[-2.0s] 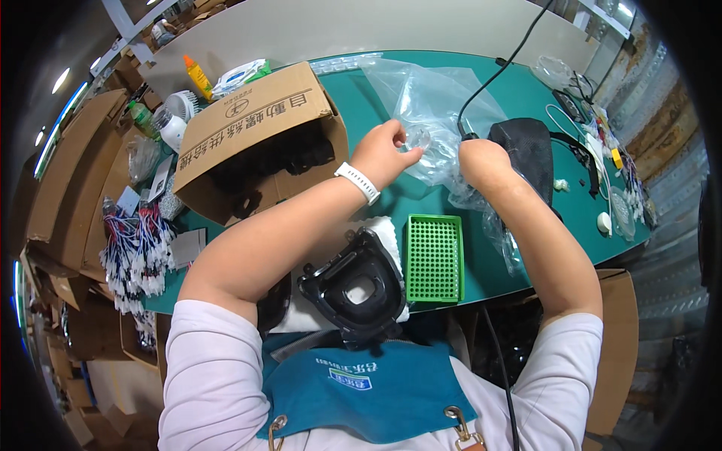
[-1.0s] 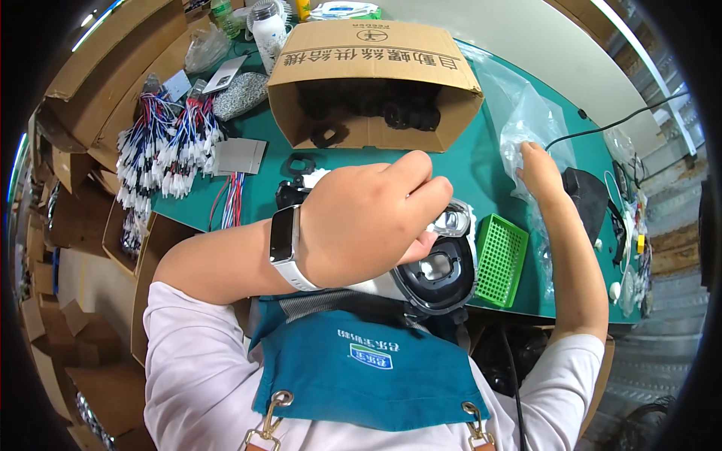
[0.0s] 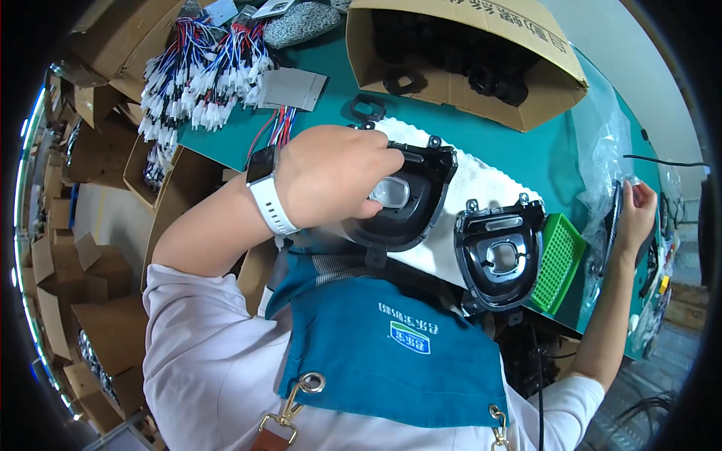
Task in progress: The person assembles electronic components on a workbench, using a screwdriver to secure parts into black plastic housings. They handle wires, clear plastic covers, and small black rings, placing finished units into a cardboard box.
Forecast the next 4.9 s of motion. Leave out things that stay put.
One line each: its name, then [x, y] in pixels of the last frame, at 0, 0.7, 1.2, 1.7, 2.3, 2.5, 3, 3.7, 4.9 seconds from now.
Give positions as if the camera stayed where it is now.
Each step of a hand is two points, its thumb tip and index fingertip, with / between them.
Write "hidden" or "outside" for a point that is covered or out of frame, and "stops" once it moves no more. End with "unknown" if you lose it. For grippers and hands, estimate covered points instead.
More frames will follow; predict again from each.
black plastic lamp housing: [400, 197] [393, 198] [385, 197] [382, 197] [377, 198] [390, 192] [398, 198] [394, 191] [399, 196]
clear plastic lens: [390, 192] [382, 193] [367, 202] [353, 205] [344, 207] [366, 204] [395, 207] [391, 196] [392, 191]
clear plastic lens: [631, 183] [506, 257] [486, 247] stops
small black plastic rings: hidden hidden hidden hidden hidden hidden hidden [485, 78] [493, 106]
left hand: [370, 200]/[376, 168] [369, 214]/[392, 176] [364, 222]/[393, 184] [361, 212]/[383, 186] [364, 214]/[368, 182] [374, 214]/[356, 159] [374, 279]/[367, 219] [374, 274]/[376, 213] [391, 204]/[406, 180]
right hand: [631, 183]/[638, 182] [508, 280]/[502, 246] [556, 297]/[570, 271] [598, 299]/[601, 285] [595, 298]/[594, 284] [593, 296]/[593, 283] [599, 312]/[607, 295] [541, 193]/[545, 148] [489, 110]/[503, 103]

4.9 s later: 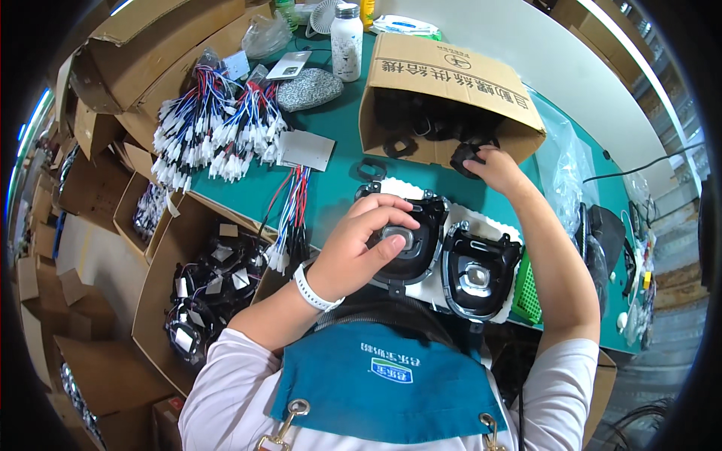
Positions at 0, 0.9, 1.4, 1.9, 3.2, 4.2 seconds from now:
small black plastic rings: [468, 159] [457, 295] [442, 348] [451, 326] [434, 289] [397, 235]
left hand: [407, 242]/[411, 226] [445, 318]/[452, 257] [409, 376]/[442, 344] [423, 366]/[448, 311] [427, 318]/[441, 250] [382, 301]/[383, 281]
right hand: [465, 163]/[476, 154] [457, 323]/[475, 280] [437, 370]/[450, 323] [472, 339]/[477, 323] [466, 321]/[464, 290] [425, 251]/[424, 242]

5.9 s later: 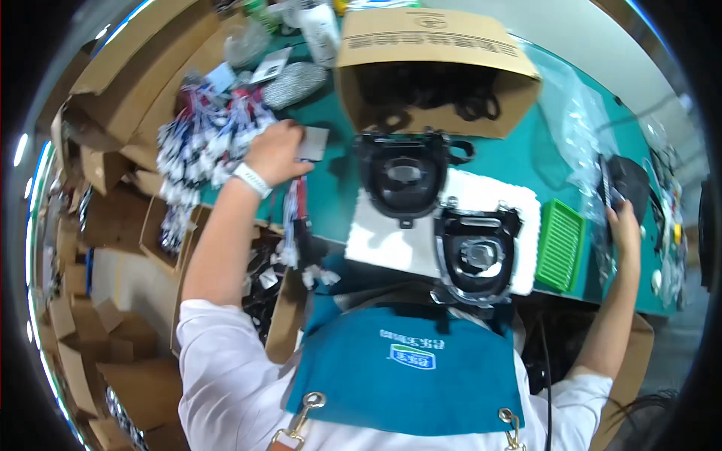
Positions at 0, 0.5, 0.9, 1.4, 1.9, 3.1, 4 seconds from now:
black electric screwdriver: [609, 192] [650, 199] [667, 261] [647, 233] [643, 208] [609, 252] [569, 232]
square LED board with wires: [310, 143] [270, 127] [177, 151] [161, 170] [316, 218] [491, 248] [494, 247]
left hand: [309, 163]/[304, 129] [280, 146]/[264, 99] [204, 145]/[148, 135] [132, 203]/[161, 130] [332, 265]/[315, 174] [488, 271]/[499, 226] [490, 276]/[500, 238]
right hand: [612, 216]/[623, 206] [646, 215]/[648, 200] [671, 256]/[675, 229] [640, 230]/[645, 202] [623, 201]/[641, 199] [631, 260]/[622, 182] [579, 257]/[570, 171]

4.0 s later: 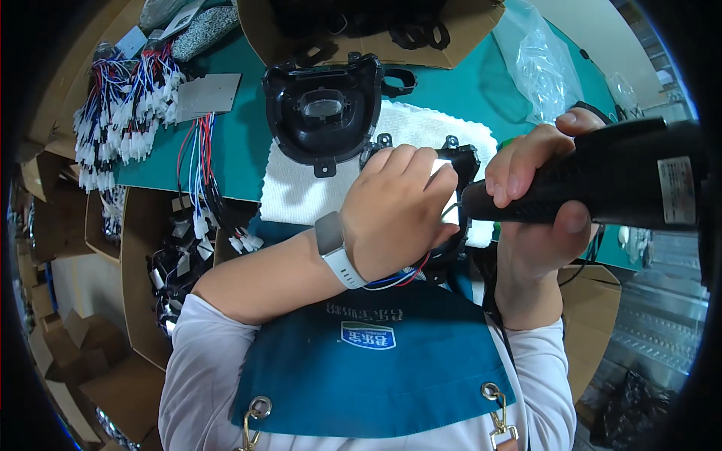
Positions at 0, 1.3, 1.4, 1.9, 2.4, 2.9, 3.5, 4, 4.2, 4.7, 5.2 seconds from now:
black plastic lamp housing: [451, 203] [441, 205] [442, 205] [463, 219] [463, 214] [463, 204] [463, 205] [464, 203] [467, 201] [467, 202] [455, 203]
black electric screwdriver: [592, 178] [618, 184] [618, 192] [619, 195] [602, 250] [563, 236] [554, 235] [517, 207] [526, 200] [539, 187] [654, 270]
square LED board with wires: [442, 192] [433, 197] [433, 197] [464, 206] [466, 207] [468, 201] [469, 200] [469, 196] [470, 196] [471, 193] [462, 198]
left hand: [440, 227]/[450, 181] [431, 232]/[444, 171] [434, 233]/[449, 172] [421, 269]/[468, 224] [419, 270]/[458, 238] [440, 244]/[461, 234] [443, 241]/[459, 236] [440, 249]/[452, 241] [439, 254]/[454, 240] [434, 269]/[459, 238] [422, 252]/[430, 242]
right hand: [581, 216]/[551, 96] [620, 173]/[624, 165] [616, 173]/[627, 175] [608, 180]/[627, 160] [642, 309]/[660, 211] [593, 303]/[623, 165] [580, 304]/[610, 176] [548, 315]/[543, 137] [548, 308]/[542, 143] [562, 281]/[554, 149] [679, 318]/[704, 235]

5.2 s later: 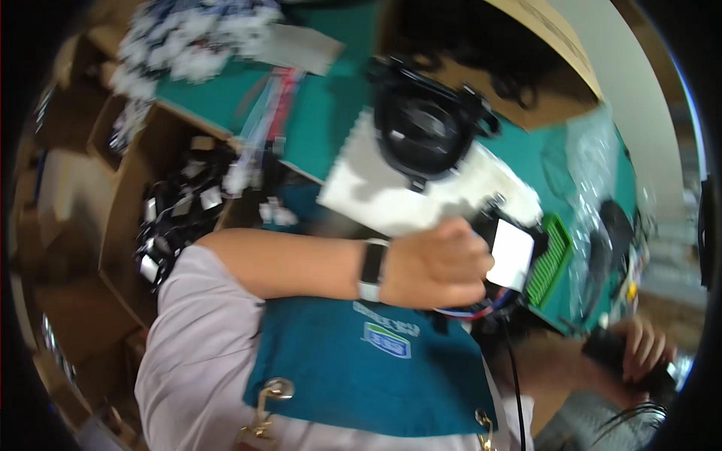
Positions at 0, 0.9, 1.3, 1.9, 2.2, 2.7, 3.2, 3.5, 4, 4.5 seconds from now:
black plastic lamp housing: [426, 122] [426, 122] [426, 122] [498, 221] [516, 236] stops
black plastic lamp housing: [502, 257] [211, 177] hidden hidden hidden hidden hidden hidden hidden hidden
clear plastic lens: [426, 120] [426, 120] [426, 120] [495, 225] [502, 233] [502, 233] [502, 233] [502, 233] hidden hidden
black electric screwdriver: [630, 361] [583, 308] [594, 333] [600, 351] [605, 349] [615, 311] [620, 293] [622, 330] [640, 292] [635, 279]
square LED board with wires: [510, 255] [202, 180] hidden hidden hidden hidden hidden hidden hidden hidden
square LED board with wires: [300, 48] [300, 48] [300, 48] [300, 48] [313, 51] [297, 17] hidden [467, 233] [492, 220] [494, 224]
left hand: [456, 287]/[470, 283] [198, 170]/[202, 168] [333, 169]/[348, 134] [460, 287]/[474, 271] [321, 71]/[340, 29] [313, 43]/outside unknown
right hand: [638, 401]/[674, 347] [607, 289]/[616, 260] [611, 330]/[621, 307] [602, 361]/[617, 334] [611, 358]/[629, 329] [613, 301]/[628, 287] [617, 276]/[629, 279] [638, 336]/[650, 310] [623, 290]/[647, 231] [600, 270]/[632, 212]

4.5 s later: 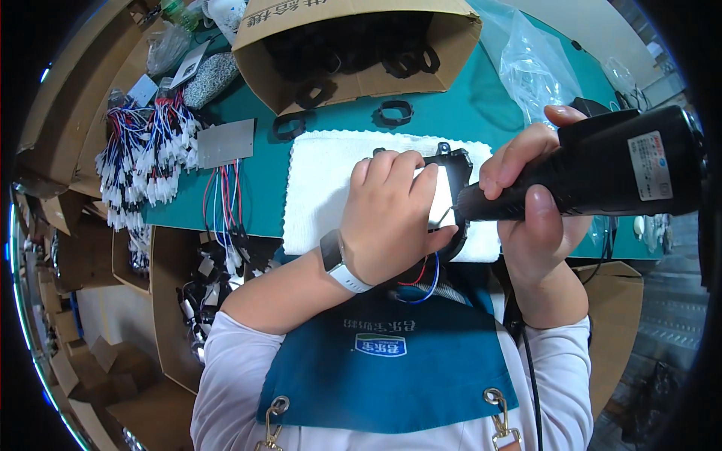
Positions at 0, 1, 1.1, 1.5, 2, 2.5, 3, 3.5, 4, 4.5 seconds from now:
black plastic lamp housing: [449, 203] [441, 203] [442, 204] [439, 203] [441, 201] [429, 206] [429, 197] [429, 197] [426, 201] [410, 239]
black electric screwdriver: [587, 171] [634, 212] [631, 207] [624, 203] [622, 204] [623, 221] [488, 190] [427, 169] [608, 169] [629, 191]
square LED board with wires: [438, 197] [431, 200] [429, 198] [429, 199] [429, 199] [427, 196] [423, 192] [425, 192] [423, 191] [380, 217]
left hand: [440, 228]/[436, 172] [434, 226]/[427, 169] [433, 225]/[424, 170] [430, 227]/[422, 169] [435, 228]/[426, 168] [397, 274]/[429, 226] [407, 263]/[428, 225] [411, 262]/[427, 229] [402, 262]/[426, 218] [370, 277]/[365, 242]
right hand: [521, 191]/[541, 99] [629, 202]/[642, 170] [619, 195]/[633, 169] [615, 202]/[622, 164] [613, 186]/[630, 178] [672, 264]/[674, 162] [537, 233]/[517, 74] [460, 224]/[427, 87] [657, 169]/[621, 71] [616, 206]/[630, 197]

